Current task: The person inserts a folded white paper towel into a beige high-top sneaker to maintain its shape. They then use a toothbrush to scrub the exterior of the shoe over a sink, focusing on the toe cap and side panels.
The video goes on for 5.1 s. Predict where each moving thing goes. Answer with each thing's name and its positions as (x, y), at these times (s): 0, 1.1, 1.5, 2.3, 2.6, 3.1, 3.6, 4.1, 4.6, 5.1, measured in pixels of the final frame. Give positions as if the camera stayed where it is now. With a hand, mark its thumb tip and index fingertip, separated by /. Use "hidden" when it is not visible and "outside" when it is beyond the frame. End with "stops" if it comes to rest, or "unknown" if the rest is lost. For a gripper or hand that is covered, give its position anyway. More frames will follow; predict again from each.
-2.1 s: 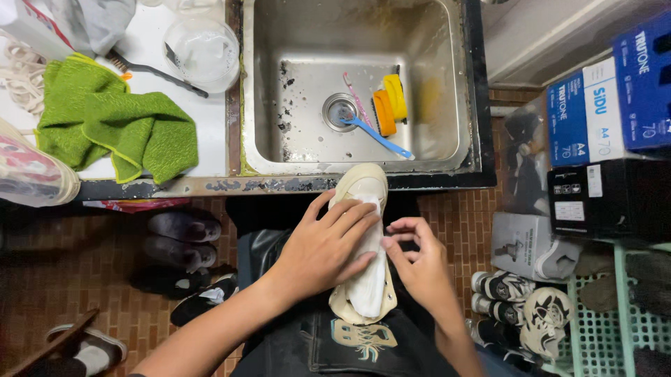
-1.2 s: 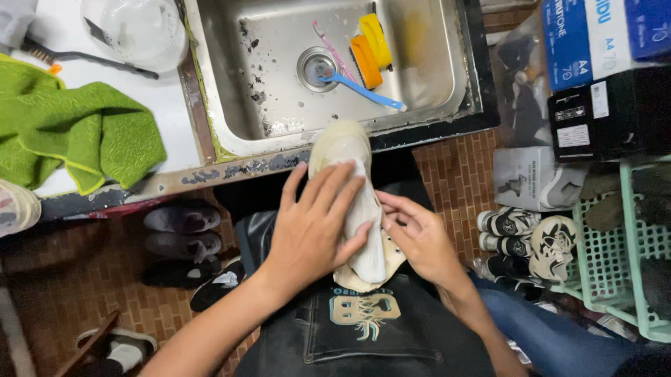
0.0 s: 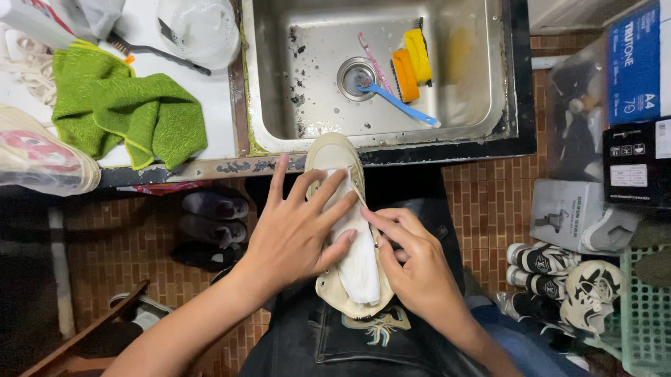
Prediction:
left hand: (355, 241)/(355, 200) (315, 180)/(303, 176) (321, 183)/(305, 172) (344, 220)/(343, 190) (347, 223)/(349, 181) (280, 213)/(286, 193) (344, 291)/(350, 265) (363, 305)/(375, 270) (334, 278)/(328, 260) (338, 292)/(333, 272)
right hand: (386, 246)/(363, 217) (346, 174)/(349, 168) (346, 174)/(352, 169) (364, 225)/(369, 211) (366, 221)/(368, 211) (388, 240)/(376, 223) (387, 260)/(385, 266) (391, 266)/(390, 269) (368, 315)/(375, 306) (372, 305)/(384, 301)

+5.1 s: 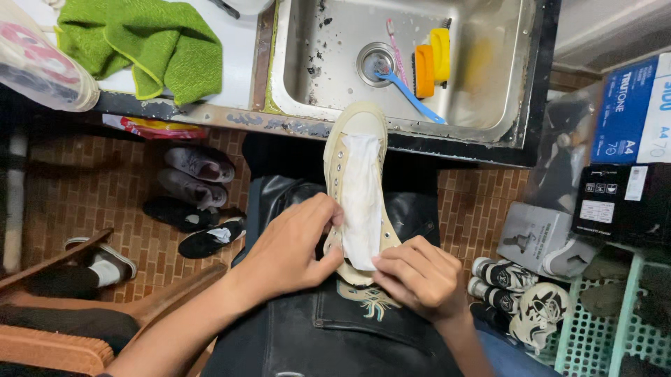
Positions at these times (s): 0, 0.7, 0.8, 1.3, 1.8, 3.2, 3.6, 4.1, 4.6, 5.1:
left hand: (338, 253)/(337, 233) (345, 259)/(333, 257) (359, 277)/(338, 261) (364, 270)/(337, 261) (364, 251)/(339, 253) (351, 277)/(367, 240) (353, 275)/(372, 242) (354, 258)/(346, 245) (354, 273)/(332, 261) (333, 214)/(336, 196)
right hand: (370, 271)/(383, 269) (375, 265)/(387, 273) (375, 265)/(386, 274) (375, 264)/(385, 272) (375, 267)/(385, 275) (393, 252)/(393, 257) (390, 265)/(395, 266) (375, 270)/(375, 265) (380, 285)/(396, 261) (386, 221)/(382, 195)

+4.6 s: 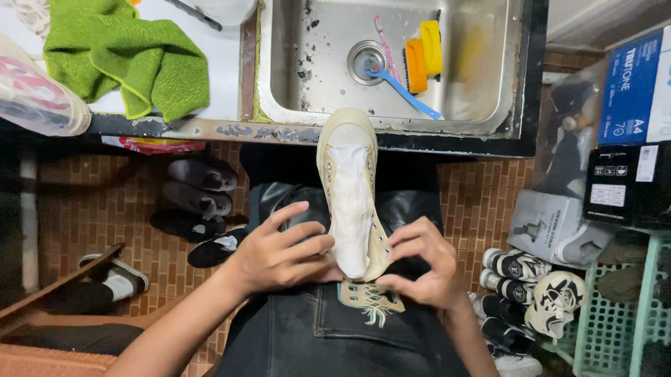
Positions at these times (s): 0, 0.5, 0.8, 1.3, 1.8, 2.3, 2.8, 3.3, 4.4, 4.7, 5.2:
beige high-top sneaker with red heart: (352, 195) (349, 202) (376, 170) outside outside (329, 34) (340, 53) (328, 56) outside outside outside
folded white paper towel: (351, 210) (348, 213) (392, 176) outside outside (353, 26) (364, 41) (353, 43) outside outside outside
left hand: (348, 279)/(326, 267) (329, 219)/(331, 200) (351, 173)/(352, 150) outside outside outside outside outside/(334, 3) outside outside outside
right hand: (376, 288)/(392, 264) (381, 222)/(377, 196) (433, 192)/(414, 153) outside outside outside outside outside outside outside outside

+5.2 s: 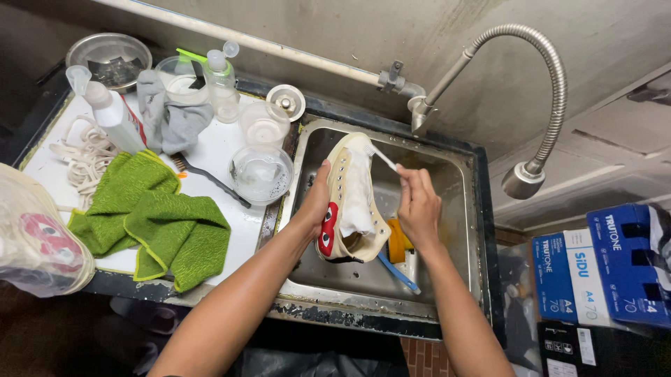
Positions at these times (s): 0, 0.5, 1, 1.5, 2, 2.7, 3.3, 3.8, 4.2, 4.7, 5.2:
beige high-top sneaker with red heart: (350, 199) (340, 197) (337, 227) (350, 202) (358, 205) (349, 201) (354, 197) (350, 201) (350, 199) (345, 200) (359, 191)
folded white paper towel: (358, 194) (346, 194) (354, 199) (362, 203) (369, 208) (366, 201) (368, 202) (372, 199) (369, 198) (363, 198) (368, 199)
white toothbrush: (385, 158) (396, 151) (283, 176) (385, 188) (389, 178) (380, 190) (283, 174) (389, 201) (383, 204) (382, 188) (282, 182)
left hand: (336, 158)/(356, 188) (325, 151)/(347, 184) (318, 174)/(330, 188) (336, 157)/(357, 184) (353, 158)/(370, 187) (333, 158)/(352, 182) (322, 164)/(332, 177) (331, 160)/(344, 179) (332, 157)/(354, 180) (324, 160)/(346, 180) (332, 158)/(343, 177)
right hand: (407, 186)/(399, 180) (417, 186)/(410, 177) (303, 192)/(298, 189) (404, 224)/(396, 212) (405, 220)/(399, 203) (400, 228)/(389, 211) (314, 210)/(299, 190) (412, 239)/(404, 227) (402, 238)/(392, 225) (403, 225)/(395, 214) (311, 213)/(296, 203)

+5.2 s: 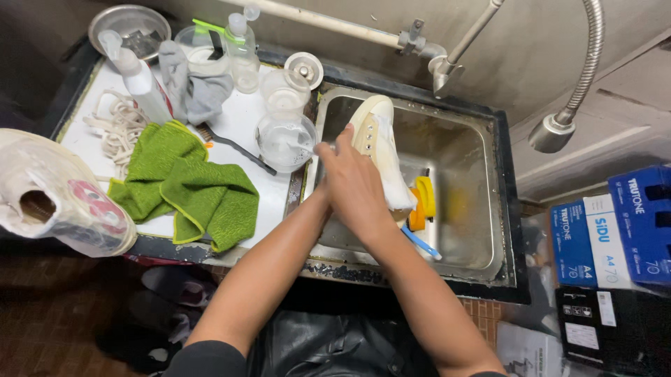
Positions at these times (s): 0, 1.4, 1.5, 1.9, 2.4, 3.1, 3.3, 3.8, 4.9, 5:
beige high-top sneaker with red heart: (382, 155) (384, 166) (384, 167) (379, 167) (372, 174) (357, 178) (365, 173) (369, 162) stops
folded white paper towel: (391, 162) (397, 168) (397, 169) (387, 165) (385, 170) (385, 139) (385, 130) (381, 160) (385, 156) (387, 155)
white toothbrush: (306, 148) (415, 142) (425, 142) (416, 137) (414, 128) (310, 143) (304, 138) (396, 137) (401, 193) (400, 191)
left hand: (355, 120)/(364, 143) (377, 120)/(396, 146) (375, 121)/(392, 147) (366, 121)/(386, 144) (348, 136)/(375, 151) (344, 134)/(362, 156) (355, 147)/(368, 155) (348, 120)/(377, 143) stops
right hand: (339, 173)/(324, 163) (434, 187)/(423, 163) (440, 186)/(430, 161) (440, 173)/(427, 157) (442, 162)/(432, 145) (340, 166)/(330, 153) (335, 160)/(322, 148) (420, 169)/(410, 153) (416, 226)/(408, 209) (416, 227)/(408, 211)

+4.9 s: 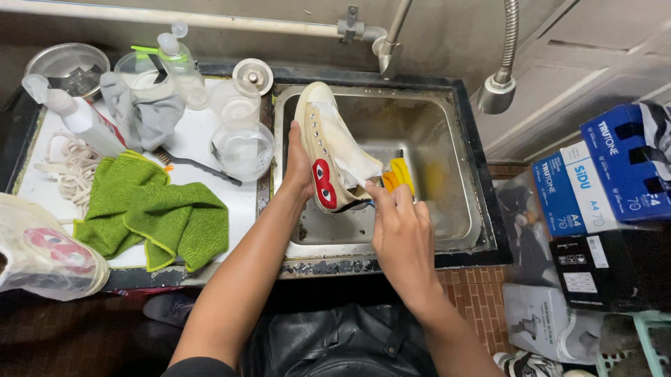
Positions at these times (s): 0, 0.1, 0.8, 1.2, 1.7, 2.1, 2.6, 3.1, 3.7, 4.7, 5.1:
beige high-top sneaker with red heart: (332, 152) (333, 150) (329, 137) (323, 151) (330, 153) (336, 150) (336, 151) (334, 156) (333, 168) (340, 156) (333, 153)
folded white paper towel: (345, 145) (346, 143) (339, 141) (332, 150) (335, 153) (343, 150) (345, 151) (344, 157) hidden (347, 152) (339, 151)
white toothbrush: (359, 178) (357, 177) (258, 149) (321, 139) (368, 171) (365, 151) (365, 127) (344, 122) (254, 141) (376, 102) (365, 115)
left hand: (297, 117)/(332, 133) (297, 119)/(332, 134) (294, 128)/(323, 134) (288, 118)/(328, 130) (292, 116)/(325, 124) (299, 115)/(331, 124) (298, 115)/(332, 125) (305, 116)/(343, 136) (302, 128)/(329, 143) (312, 120)/(342, 143) (303, 121)/(331, 133)
right hand: (379, 208)/(368, 193) (379, 208)/(368, 194) (297, 171)/(280, 157) (354, 168)/(336, 152) (401, 201)/(388, 187) (386, 189)/(377, 170) (391, 162)/(379, 148) (374, 148)/(359, 137) (293, 151)/(274, 145) (403, 122)/(389, 117) (391, 133)/(380, 129)

